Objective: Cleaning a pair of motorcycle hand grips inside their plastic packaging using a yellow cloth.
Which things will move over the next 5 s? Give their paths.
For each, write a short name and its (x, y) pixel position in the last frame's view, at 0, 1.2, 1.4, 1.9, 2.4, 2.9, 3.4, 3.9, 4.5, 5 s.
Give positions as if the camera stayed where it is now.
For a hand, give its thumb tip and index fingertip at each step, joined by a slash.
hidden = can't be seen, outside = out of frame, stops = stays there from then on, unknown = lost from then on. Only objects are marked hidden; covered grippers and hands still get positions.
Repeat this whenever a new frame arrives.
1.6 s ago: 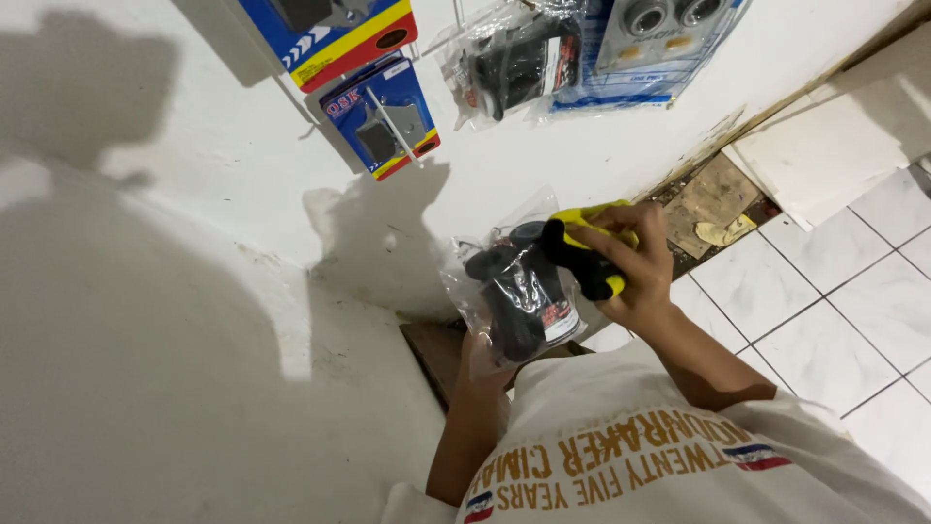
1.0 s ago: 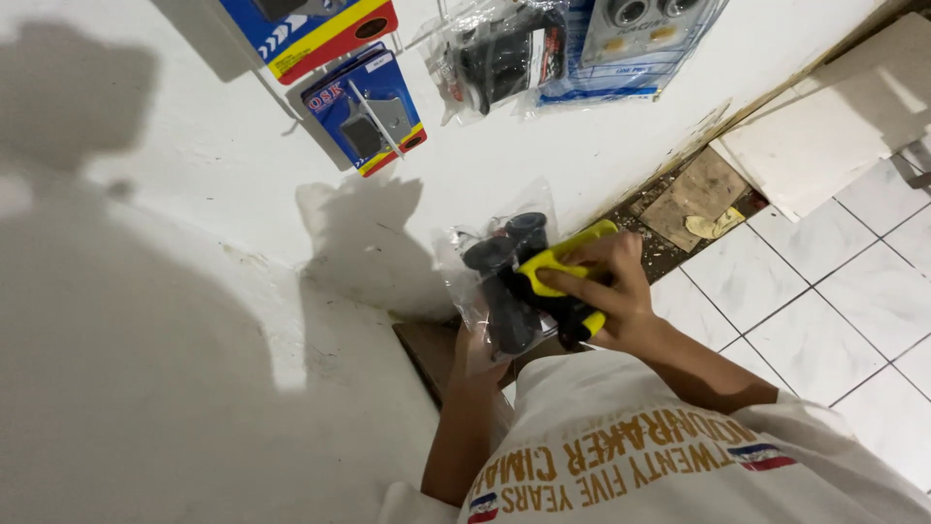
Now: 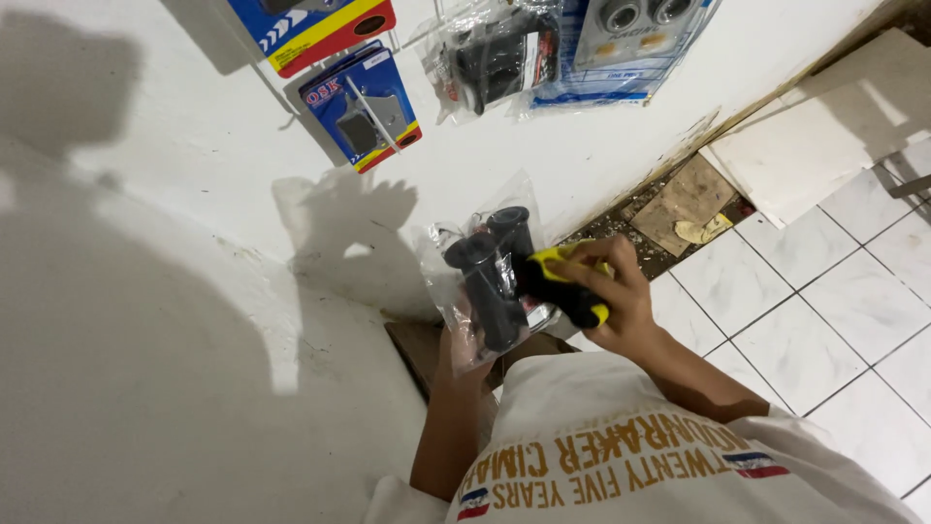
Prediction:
black hand grips in clear plastic bag: (492, 277) (480, 271) (485, 257) (498, 267) (500, 267) (504, 269) (505, 269) (499, 270) (514, 264) (517, 265)
yellow cloth with black edging: (564, 284) (559, 283) (542, 311) (542, 315) (541, 318) (541, 308) (544, 302) (529, 322) stops
left hand: (459, 292)/(493, 280) (459, 293)/(482, 272) (463, 288)/(484, 266) (468, 285)/(496, 262) (479, 295)/(508, 277) (480, 281)/(510, 268) (483, 272)/(515, 260) (487, 275)/(519, 261) (475, 296)/(503, 281) (497, 284)/(524, 267)
right hand: (549, 308)/(550, 271) (550, 316)/(545, 275) (536, 357)/(522, 318) (542, 363)/(523, 319) (539, 356)/(523, 316) (527, 347)/(518, 306) (527, 338)/(520, 305) (523, 354)/(510, 323) (509, 341)/(504, 311) (504, 344)/(500, 315)

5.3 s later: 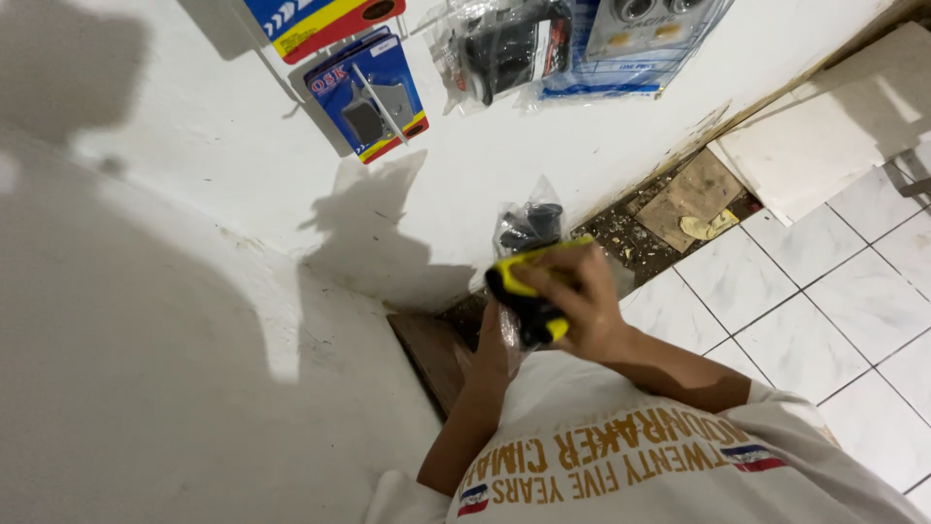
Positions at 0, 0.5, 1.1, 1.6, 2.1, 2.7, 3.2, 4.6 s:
black hand grips in clear plastic bag: (528, 259) (526, 260) (517, 265) (509, 271) (511, 270) (507, 267) (484, 261) (489, 262)
yellow cloth with black edging: (534, 288) (539, 281) (545, 268) (557, 260) (589, 350) (644, 506) (528, 321) (537, 322)
left hand: (502, 283)/(531, 266) (490, 279)/(519, 266) (477, 269)/(509, 250) (485, 287)/(509, 263) (471, 284)/(511, 258) (470, 284)/(506, 259) (464, 285)/(501, 267) (499, 302)/(500, 270)
right hand: (513, 306)/(519, 269) (515, 305)/(528, 269) (526, 300)/(525, 264) (537, 307)/(534, 268) outside outside/(610, 505) (528, 358)/(505, 346) (528, 369)/(519, 355)

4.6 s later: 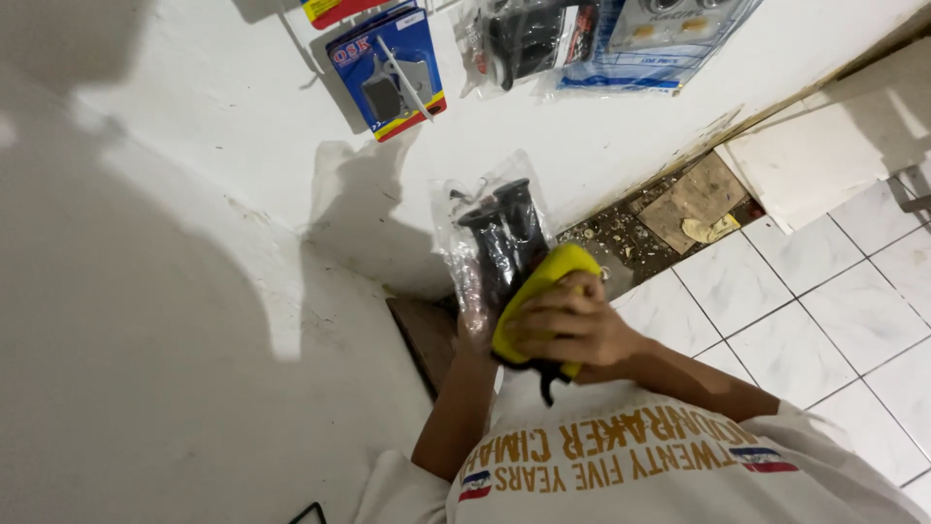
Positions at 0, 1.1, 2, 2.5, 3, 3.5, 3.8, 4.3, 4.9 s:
yellow cloth with black edging: (543, 310) (563, 263) (544, 271) (537, 292) (557, 433) (552, 440) (546, 438) (601, 420) (629, 253)
left hand: (502, 288)/(504, 257) (458, 270)/(485, 245) (463, 271)/(482, 248) (450, 271)/(490, 243) (453, 265)/(497, 236) (462, 277)/(500, 249) (464, 279)/(500, 246) (463, 274)/(499, 243) (472, 274)/(510, 263)
right hand: (531, 356)/(523, 342) (533, 316)/(531, 296) (522, 311)/(520, 285) (514, 341)/(507, 313) (704, 522)/outside outside outside outside/(649, 513) (589, 307)/(605, 268)

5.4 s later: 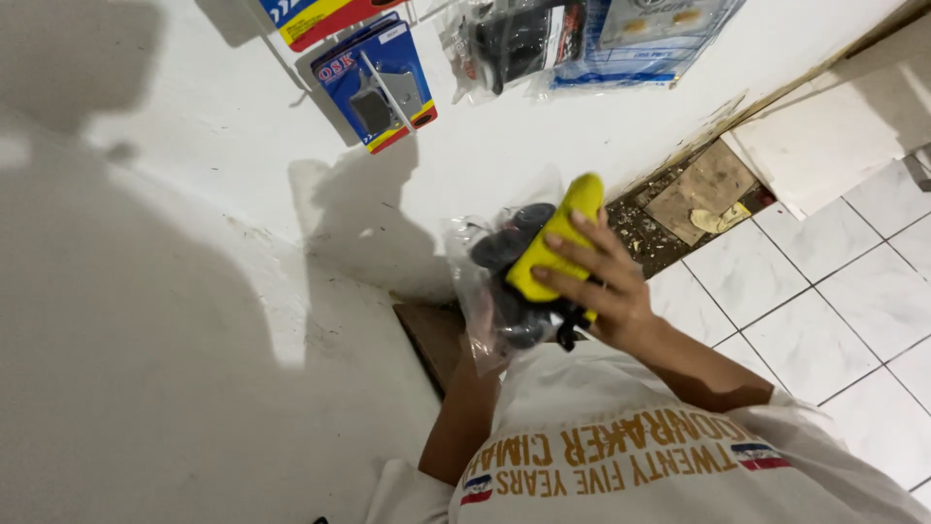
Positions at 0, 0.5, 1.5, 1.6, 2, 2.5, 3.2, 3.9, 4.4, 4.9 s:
black hand grips in clear plastic bag: (509, 277) (514, 282) (516, 288) (517, 284) (527, 293) (515, 279) (538, 280) (514, 268) (522, 277) (527, 281)
yellow cloth with black edging: (560, 252) (567, 256) (597, 241) (590, 247) (597, 250) (575, 271) (581, 254) (553, 286) (560, 265) (572, 250)
left hand: (485, 282)/(508, 260) (464, 283)/(493, 253) (484, 287)/(509, 276) (473, 295)/(505, 274) (497, 280)/(527, 274) (504, 277)/(535, 265) (511, 281)/(526, 265) (488, 267)/(512, 246) (494, 303)/(488, 248) (478, 285)/(506, 271)
right hand: (546, 299)/(532, 281) (545, 315)/(546, 278) (569, 283)/(580, 254) (568, 294)/(579, 256) (568, 289)/(581, 256) (559, 317)/(559, 282) (547, 295)/(554, 265) (545, 332)/(528, 294) (537, 307)/(536, 270) (540, 292)/(549, 257)

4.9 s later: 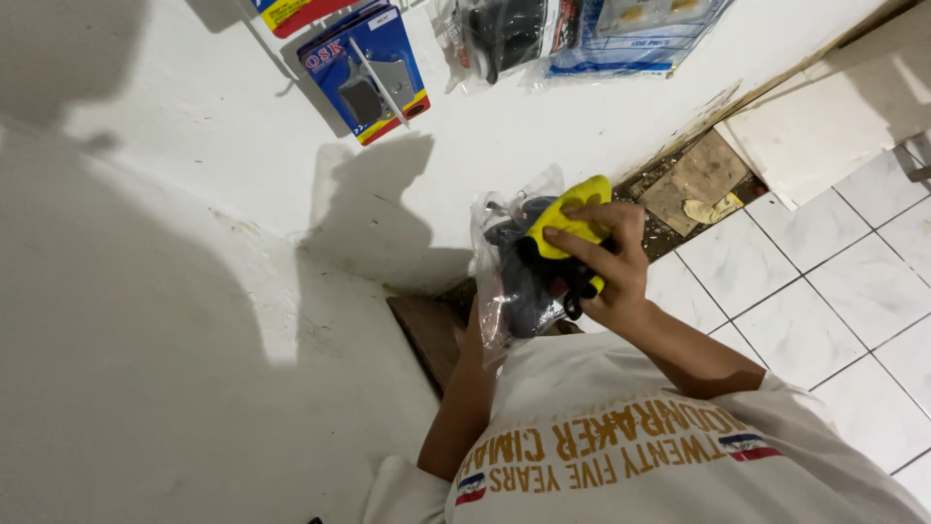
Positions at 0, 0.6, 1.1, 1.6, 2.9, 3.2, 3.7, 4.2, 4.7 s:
black hand grips in clear plastic bag: (521, 266) (519, 263) (503, 250) (577, 259) (514, 316) (523, 264) (530, 267) (554, 304) (563, 302)
yellow cloth with black edging: (567, 233) (564, 237) (561, 263) (522, 285) (647, 228) (649, 224) (608, 225) (611, 243) (598, 264)
left hand: (470, 270)/(500, 256) (464, 263)/(490, 243) (486, 278)/(505, 252) (544, 279)/(521, 244) (518, 299)/(518, 275) (497, 272)/(497, 257) (487, 265)/(517, 249) (547, 301)/(541, 289) (563, 334)/(536, 267)
right hand: (534, 276)/(543, 240) (539, 277)/(542, 240) (541, 295)/(545, 255) (619, 256)/(557, 241) (666, 215)/(652, 194) (669, 213)/(662, 195) (604, 246)/(613, 216) (586, 234)/(582, 199) (588, 255)/(569, 249)

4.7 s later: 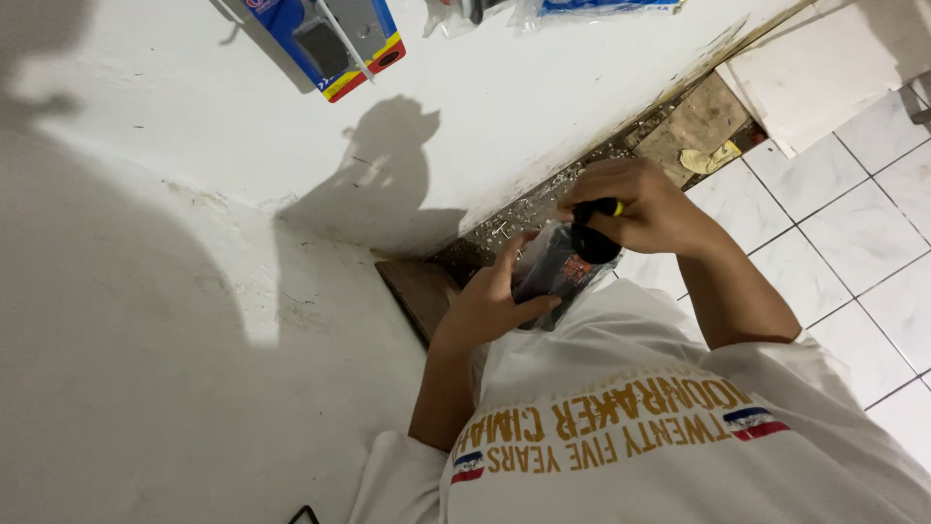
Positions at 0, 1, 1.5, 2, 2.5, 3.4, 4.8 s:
black hand grips in clear plastic bag: (559, 271) (552, 260) (551, 245) (487, 219) (526, 221) (602, 302) (590, 257)
yellow cloth with black edging: (596, 230) (701, 214) (678, 204) (684, 248) (638, 284) (730, 286) (720, 245)
left hand: (558, 304)/(531, 233) (520, 302)/(526, 254) (523, 289)/(521, 247) (478, 260)/(473, 213) (488, 266)/(504, 260) (501, 250)/(511, 242) (534, 306)/(524, 238)
right hand: (585, 220)/(565, 214) (663, 199)/(658, 172) (656, 181)/(653, 176) (651, 227)/(641, 214) (634, 261)/(637, 267) (725, 279)/(717, 273) (717, 254)/(702, 201)

